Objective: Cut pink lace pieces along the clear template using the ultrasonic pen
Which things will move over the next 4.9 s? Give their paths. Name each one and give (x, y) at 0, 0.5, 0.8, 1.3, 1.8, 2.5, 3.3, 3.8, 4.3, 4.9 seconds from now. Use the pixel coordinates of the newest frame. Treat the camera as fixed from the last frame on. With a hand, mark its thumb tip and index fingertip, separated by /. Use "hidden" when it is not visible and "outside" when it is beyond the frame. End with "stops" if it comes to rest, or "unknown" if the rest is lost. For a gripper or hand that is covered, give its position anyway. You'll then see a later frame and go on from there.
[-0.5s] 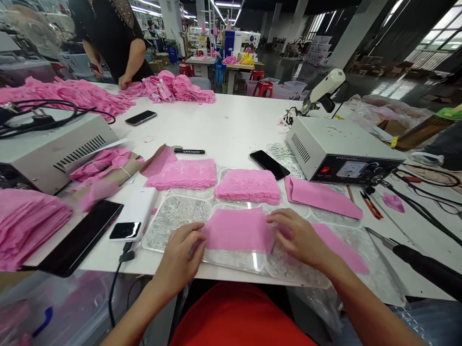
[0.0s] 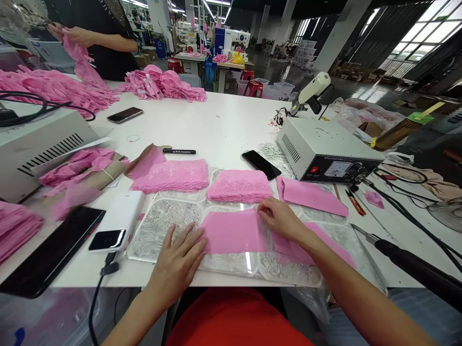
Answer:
pink fabric panel: (235, 232) (234, 232) (236, 231) (225, 227) stops
pink fabric panel: (297, 249) (297, 249) (297, 249) (306, 236) stops
left hand: (200, 250)/(209, 241) (212, 246)/(219, 233) (207, 246)/(215, 232) (275, 259)/(284, 259) (275, 255)/(287, 255) (273, 256)/(285, 256) (278, 240)/(277, 245) (279, 244)/(282, 250) stops
right hand: (262, 211)/(260, 215) (257, 209)/(253, 211) (264, 208)/(257, 205) (323, 226)/(318, 228) (324, 223)/(318, 223) (320, 221)/(318, 224) (324, 219)/(317, 215) (365, 255)/(356, 251) (354, 249)/(353, 255) (359, 252)/(358, 261)

